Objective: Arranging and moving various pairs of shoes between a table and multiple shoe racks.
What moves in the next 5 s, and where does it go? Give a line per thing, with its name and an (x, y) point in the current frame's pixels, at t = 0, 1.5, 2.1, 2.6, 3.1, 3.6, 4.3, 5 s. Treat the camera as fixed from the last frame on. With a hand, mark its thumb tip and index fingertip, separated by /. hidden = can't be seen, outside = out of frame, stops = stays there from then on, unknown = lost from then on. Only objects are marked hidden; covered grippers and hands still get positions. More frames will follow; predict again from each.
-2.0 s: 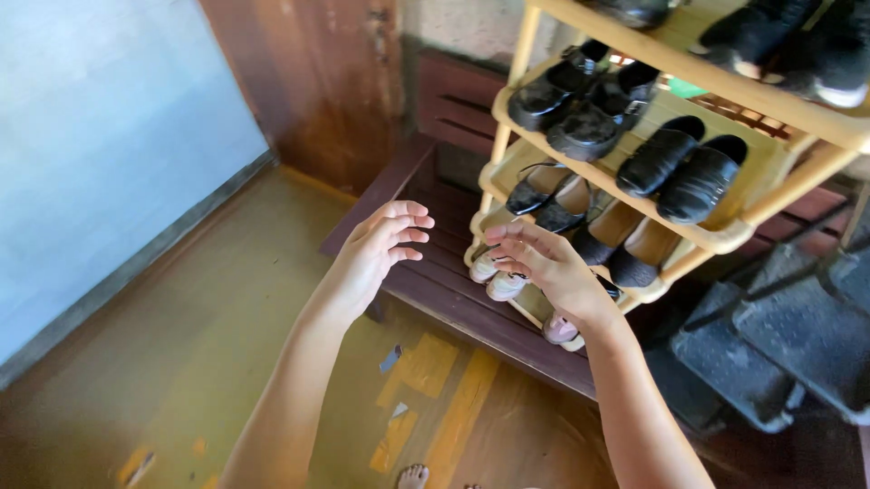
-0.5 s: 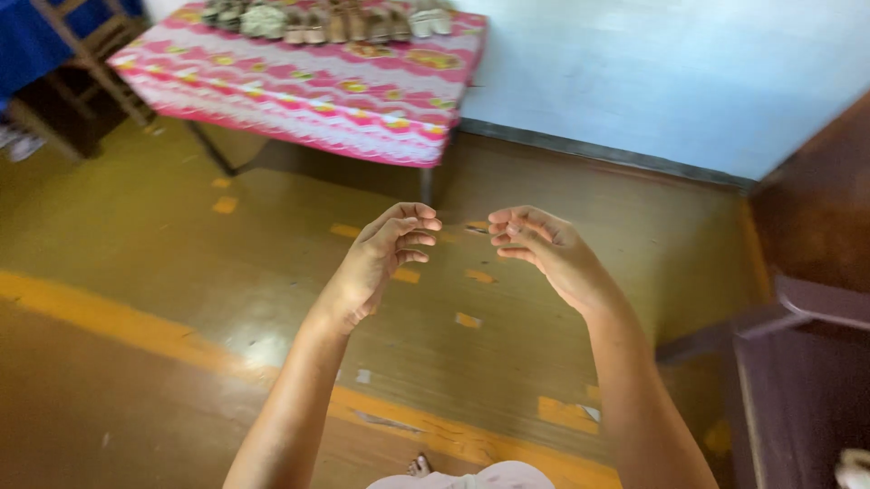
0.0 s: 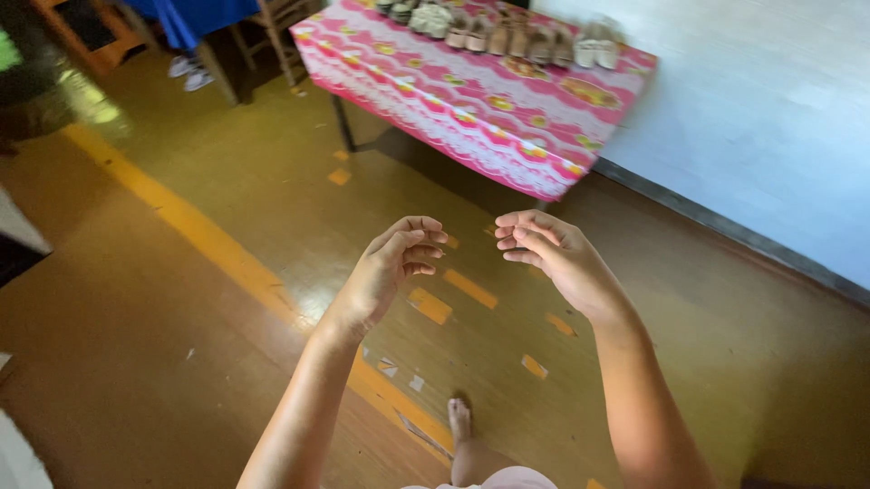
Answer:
left hand: (416, 234)/(438, 227) (162, 15)/(180, 13) outside outside outside outside outside outside
right hand: (519, 228)/(498, 224) (232, 11)/(226, 20) outside outside outside outside outside outside

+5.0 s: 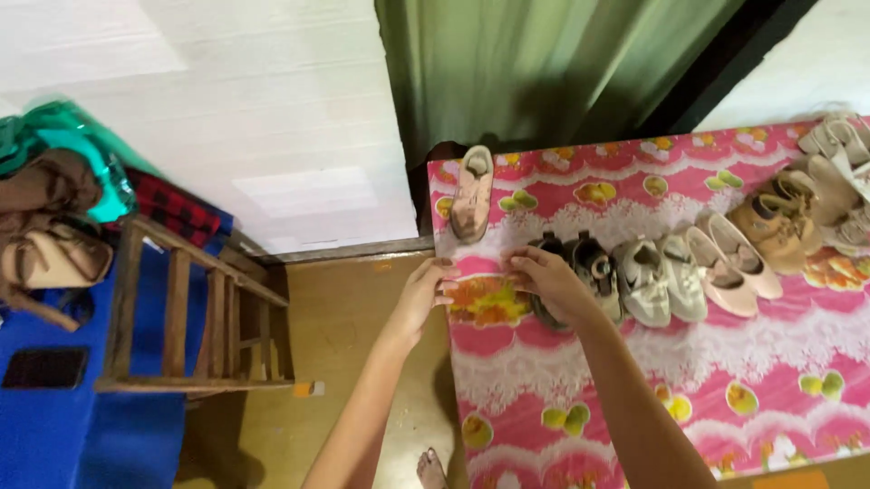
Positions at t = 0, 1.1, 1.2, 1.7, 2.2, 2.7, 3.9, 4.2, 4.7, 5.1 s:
pink lace-up sneaker: (472, 194) (483, 199) (483, 200) (497, 198) (546, 257) (734, 424) outside outside hidden hidden
left hand: (443, 269)/(455, 264) (470, 228)/(459, 218) (471, 226)/(459, 216) (481, 239)/(470, 221) (511, 315)/(492, 273) (652, 466)/(654, 401) outside outside outside outside
right hand: (517, 260)/(507, 258) (487, 224)/(489, 216) (488, 226)/(486, 220) (509, 243)/(513, 223) (552, 330)/(564, 287) outside/(732, 451) outside outside unknown

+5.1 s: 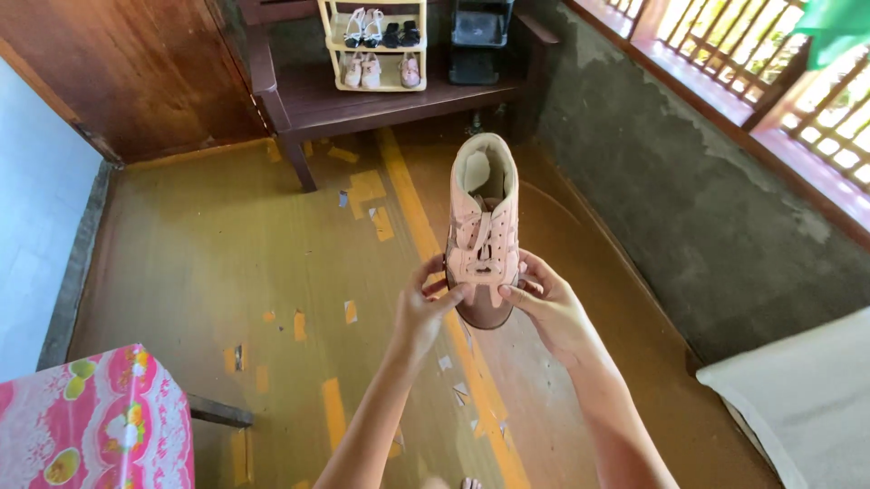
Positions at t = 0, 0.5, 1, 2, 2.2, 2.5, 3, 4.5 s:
pink lace-up sneaker: (483, 231) outside outside outside outside outside outside (393, 10)
left hand: (465, 289)/(446, 259) (444, 164)/(431, 149) (399, 76)/(391, 68) outside outside (400, 7)/(395, 8) (410, 47)/(406, 49) (402, 83)/(394, 87)
right hand: (502, 289)/(507, 252) (472, 155)/(474, 138) (422, 70)/(427, 60) outside outside outside (421, 37)/(423, 37) (415, 84)/(418, 85)

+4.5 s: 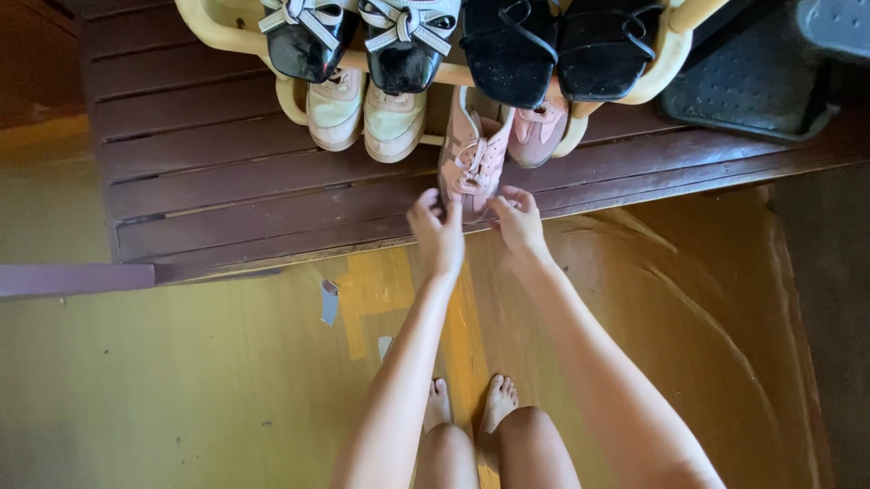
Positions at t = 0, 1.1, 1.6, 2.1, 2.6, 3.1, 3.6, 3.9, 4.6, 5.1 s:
pink lace-up sneaker: (473, 156) (470, 116) (513, 129) (513, 129) (513, 129) (513, 129) (513, 129) (513, 129) (513, 129) hidden
left hand: (455, 196)/(432, 190) (467, 152)/(451, 144) (455, 170)/(459, 161) (524, 81)/(584, 67) unknown
right hand: (492, 198)/(502, 189) (491, 160)/(490, 141) (525, 178)/(518, 163) outside unknown

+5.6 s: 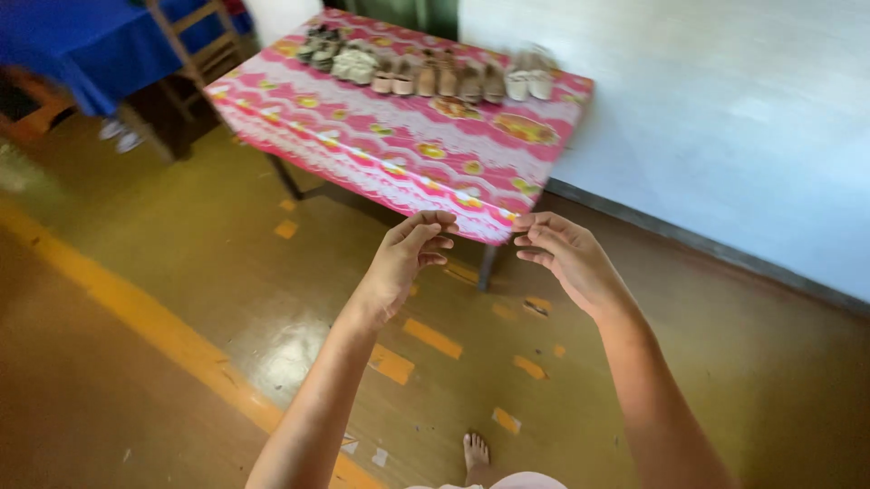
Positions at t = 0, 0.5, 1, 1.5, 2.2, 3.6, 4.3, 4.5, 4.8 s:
left hand: (432, 224)/(452, 220) (355, 154)/(371, 147) (239, 106)/(256, 101) (181, 54)/(195, 51) outside outside outside (278, 0)/(285, 6) (296, 34)/(304, 41)
right hand: (535, 230)/(521, 226) (440, 135)/(427, 138) (317, 95)/(313, 101) (253, 52)/(246, 56) outside outside outside outside/(294, 3) (306, 30)/(310, 36)

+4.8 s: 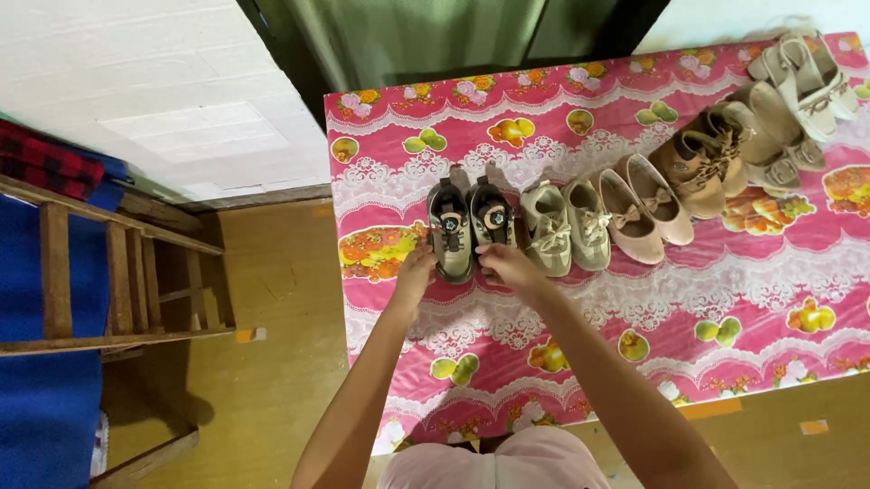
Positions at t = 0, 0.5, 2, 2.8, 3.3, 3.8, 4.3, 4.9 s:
cream and black sneaker with dial: (450, 232) (450, 237) (450, 205) (603, 273) (869, 454) outside outside outside
left hand: (433, 257)/(432, 247) (445, 263)/(437, 250) (437, 249)/(422, 229) (567, 338)/(550, 274) outside/(790, 427) outside outside outside
right hand: (484, 259)/(476, 251) (456, 279)/(475, 258) (472, 270)/(483, 233) (603, 372)/(629, 306) outside/(857, 485) outside outside outside

